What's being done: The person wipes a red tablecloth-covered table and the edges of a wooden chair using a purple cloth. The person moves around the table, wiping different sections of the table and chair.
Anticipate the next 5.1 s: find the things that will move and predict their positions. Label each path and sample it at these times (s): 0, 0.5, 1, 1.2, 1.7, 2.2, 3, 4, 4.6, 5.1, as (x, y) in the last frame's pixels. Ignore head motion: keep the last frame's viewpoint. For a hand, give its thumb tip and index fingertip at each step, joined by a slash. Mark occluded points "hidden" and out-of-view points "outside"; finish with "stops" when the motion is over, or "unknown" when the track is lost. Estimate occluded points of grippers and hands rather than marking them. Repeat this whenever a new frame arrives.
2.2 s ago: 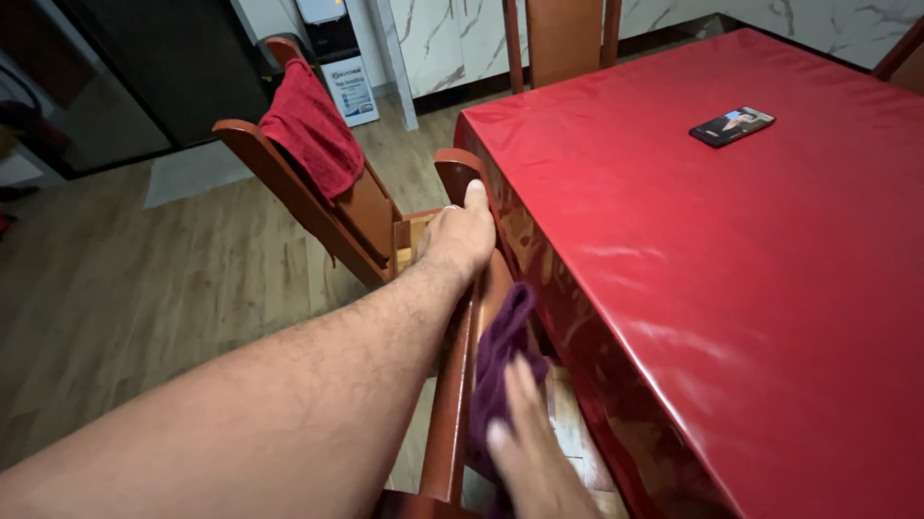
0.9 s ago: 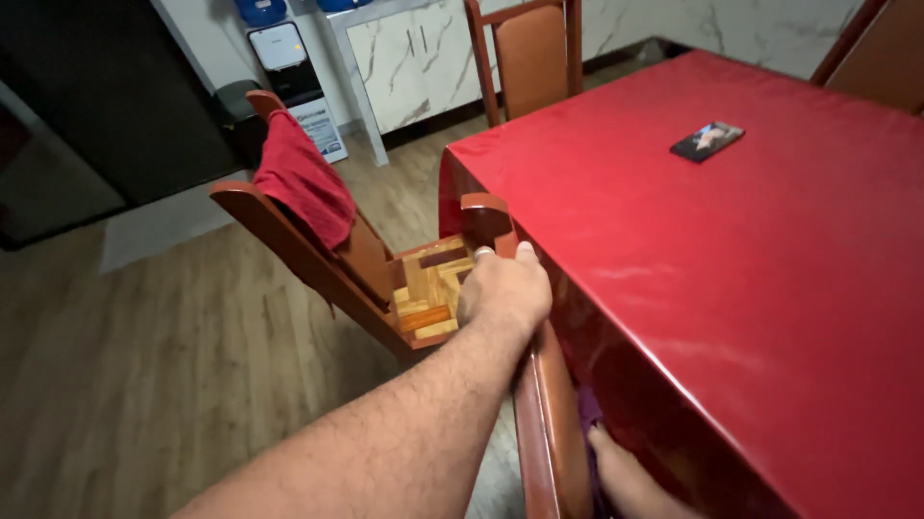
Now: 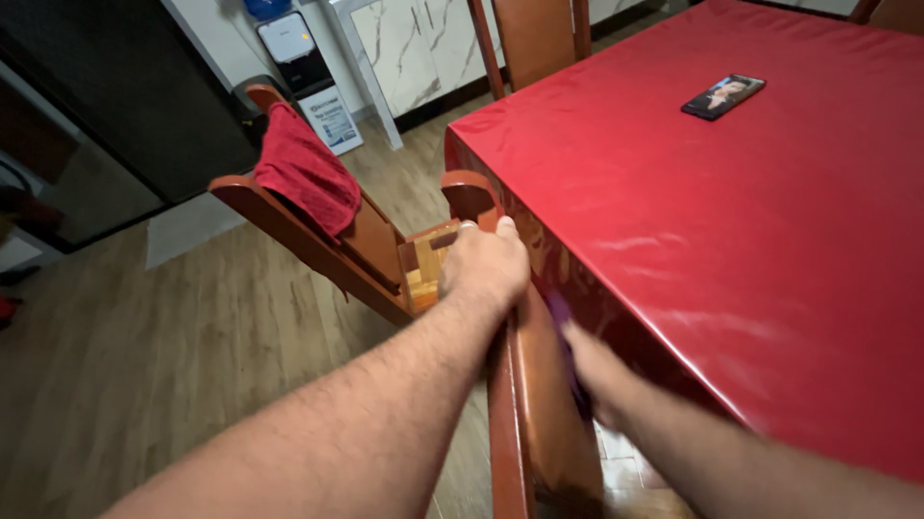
purple cloth: (564, 334) (586, 401) (545, 375) (569, 362) (571, 353) (543, 304) (580, 360) (544, 294) (540, 301) (476, 227)
left hand: (506, 218)/(470, 234) (506, 212)/(473, 231) (501, 209)/(477, 230) (501, 207)/(479, 232) (495, 200)/(481, 235) (501, 205)/(485, 242) (506, 207)/(487, 243) (505, 206)/(487, 243) (499, 203)/(488, 241) (433, 221)/(504, 238)
right hand: (558, 324)/(528, 344) (588, 418)/(590, 374) (554, 458)/(552, 384) (565, 415)/(563, 360) (570, 383)/(576, 336) (561, 344)/(544, 302) (580, 356)/(568, 361) (560, 341)/(548, 295) (550, 326)/(527, 291) (491, 275)/(478, 237)

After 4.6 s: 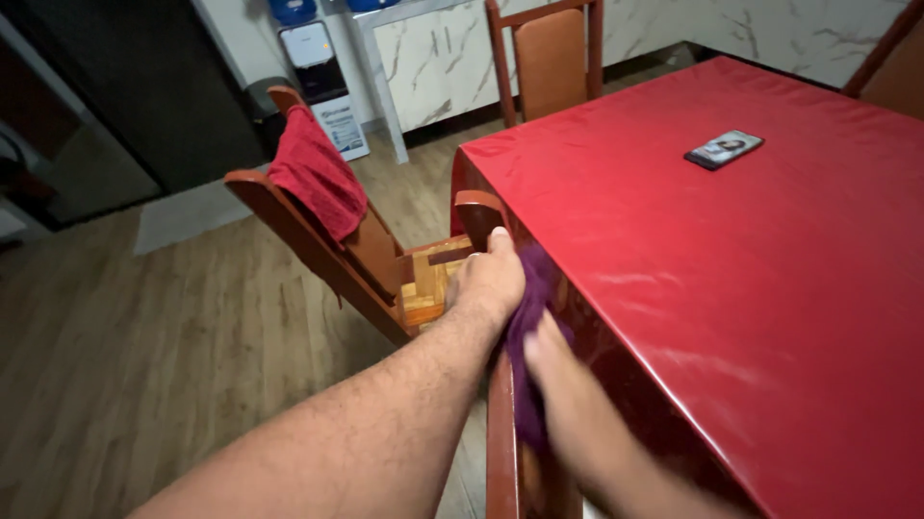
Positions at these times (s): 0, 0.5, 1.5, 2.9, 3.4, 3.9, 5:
purple cloth: (528, 324) (474, 250) (491, 364) (452, 201) (468, 207) (489, 216) (499, 208)
left hand: (497, 230)/(483, 265) (434, 241)/(499, 264) (423, 229)/(475, 264) (507, 264)/(476, 250) (485, 233)/(477, 248) (482, 231)/(474, 248) (483, 222)/(474, 241)
right hand: (536, 349)/(516, 315) (484, 295)/(475, 259) (527, 399)/(501, 373) (495, 181)/(477, 194) (490, 199)/(474, 198) (494, 216)/(474, 228) (505, 223)/(483, 233)

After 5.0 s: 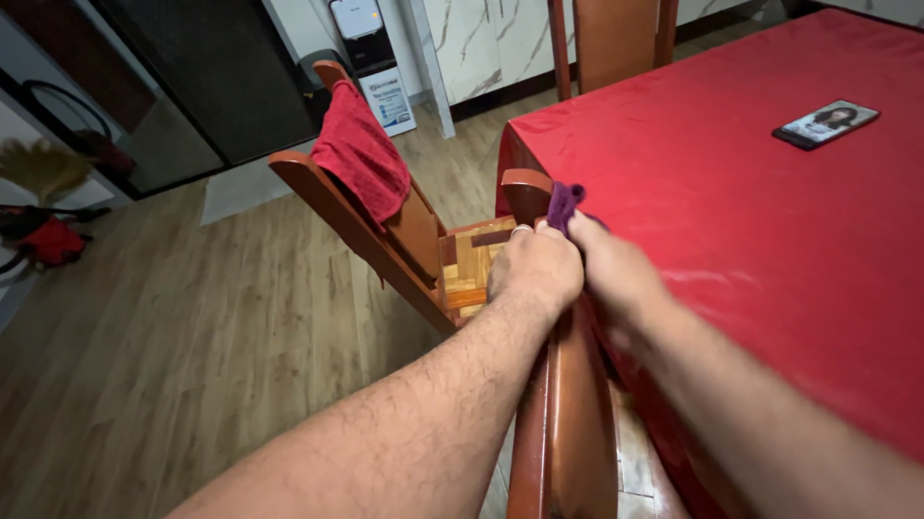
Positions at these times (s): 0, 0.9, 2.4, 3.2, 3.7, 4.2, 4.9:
purple cloth: (564, 205) (588, 292) (567, 459) outside outside (616, 509) (541, 516)
left hand: (546, 221)/(533, 240) (537, 205)/(529, 238) (619, 259)/(628, 279) (636, 301)/(620, 309) (621, 297)/(618, 307) (605, 285)/(583, 292) (605, 275)/(573, 286)
right hand: (571, 223)/(544, 231) (614, 281)/(591, 286) outside/(576, 487) outside outside/(590, 476) outside/(617, 502) (570, 496)/(534, 460)

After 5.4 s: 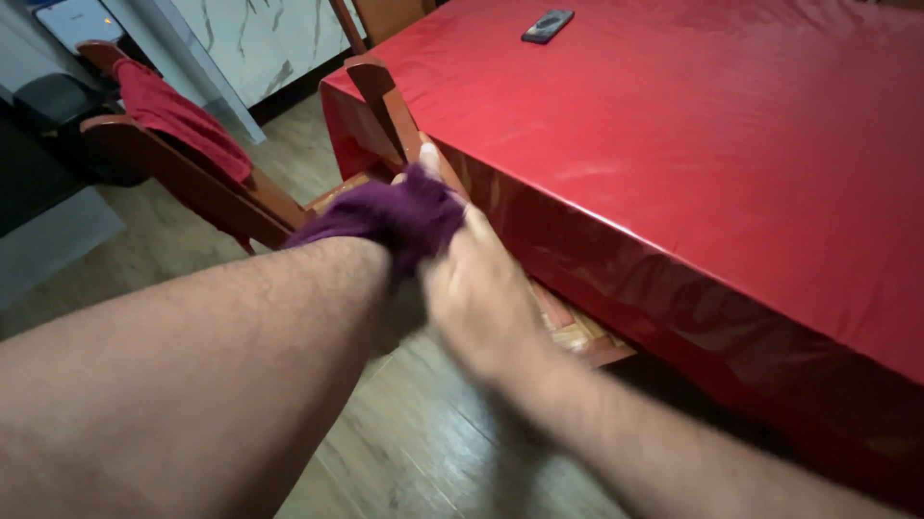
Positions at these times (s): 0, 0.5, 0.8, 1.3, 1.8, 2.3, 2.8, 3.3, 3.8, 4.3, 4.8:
purple cloth: (393, 216) (516, 244) (527, 237) (600, 233) (523, 156) (512, 177) (476, 131) (435, 98) (449, 23) (457, 119) (468, 148)
left hand: (435, 143)/(454, 172) (448, 149)/(450, 183) (463, 146)/(467, 175) (488, 164)/(457, 174) (484, 142)/(461, 153) (456, 115)/(430, 142) (463, 119)/(433, 145) (466, 131)/(435, 150) (464, 120)/(425, 129) (464, 123)/(421, 105) (465, 118)/(421, 102)
right hand: (423, 236)/(411, 167) (528, 303)/(525, 313) (543, 281)/(534, 304) (608, 248)/(583, 273) (501, 167)/(477, 204) (511, 209)/(488, 236) (486, 152)/(473, 179) (452, 82)/(437, 75) outside/(435, 3) (434, 92)/(425, 125) (451, 129)/(445, 163)

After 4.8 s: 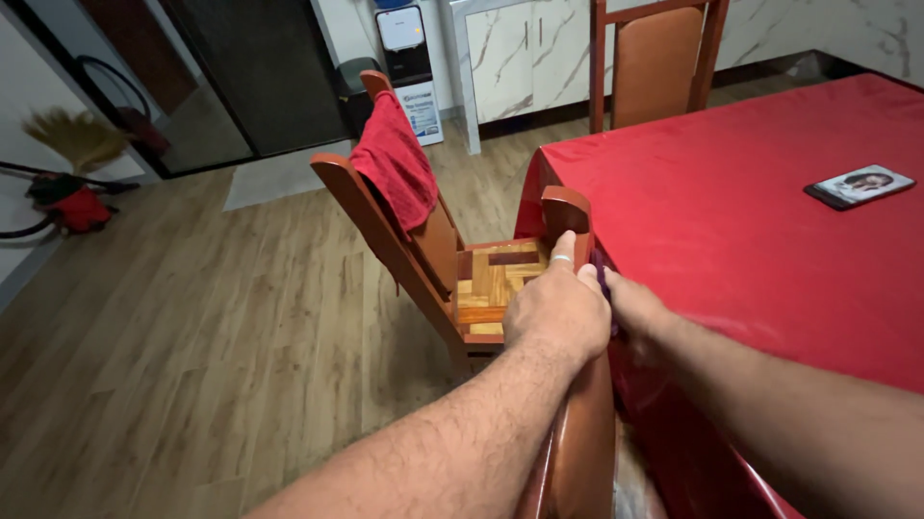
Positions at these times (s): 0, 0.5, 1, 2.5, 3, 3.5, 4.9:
purple cloth: (602, 281) (589, 256) (555, 266) hidden (596, 314) (502, 157) (406, 179)
red cloth: (396, 161) (396, 161) hidden (581, 118) (426, 171) stops
left hand: (589, 271)/(560, 232) (584, 273)/(554, 237) (518, 268)/(536, 279) (866, 163)/(854, 178) (800, 286)/(769, 287) (502, 89)/(494, 102) (393, 126)/(412, 155)
right hand: (593, 256)/(572, 283) (593, 249)/(570, 274) (561, 294)/(563, 262) (574, 320)/(579, 301) (569, 301)/(580, 284) (503, 143)/(515, 138) (407, 184)/(403, 194)

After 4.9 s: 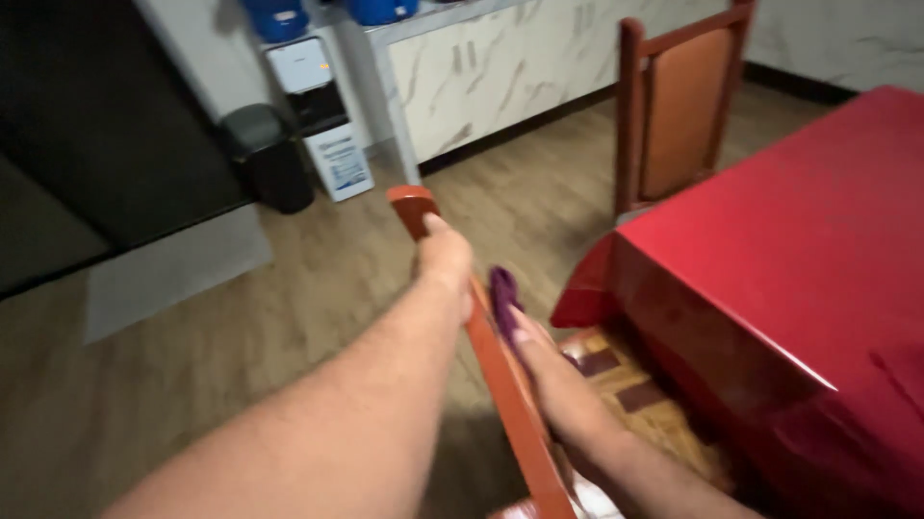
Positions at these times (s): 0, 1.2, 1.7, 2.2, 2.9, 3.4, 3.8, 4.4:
purple cloth: (504, 303) (496, 287) (504, 302) (534, 334) (501, 287) (456, 305) (420, 233) (470, 402)
left hand: (428, 211)/(448, 240) (433, 226)/(440, 254) (444, 236)/(432, 250) (449, 241)/(436, 264) (432, 246)/(436, 266) (373, 240)/(460, 255) (376, 240)/(458, 257) (447, 240)/(456, 255)
right hand: (521, 317)/(496, 322) (510, 311)/(492, 289) (524, 330)/(501, 334) (527, 322)/(502, 355) (504, 298)/(476, 324) (474, 334)/(452, 285) (438, 256)/(430, 217) (536, 420)/(488, 410)

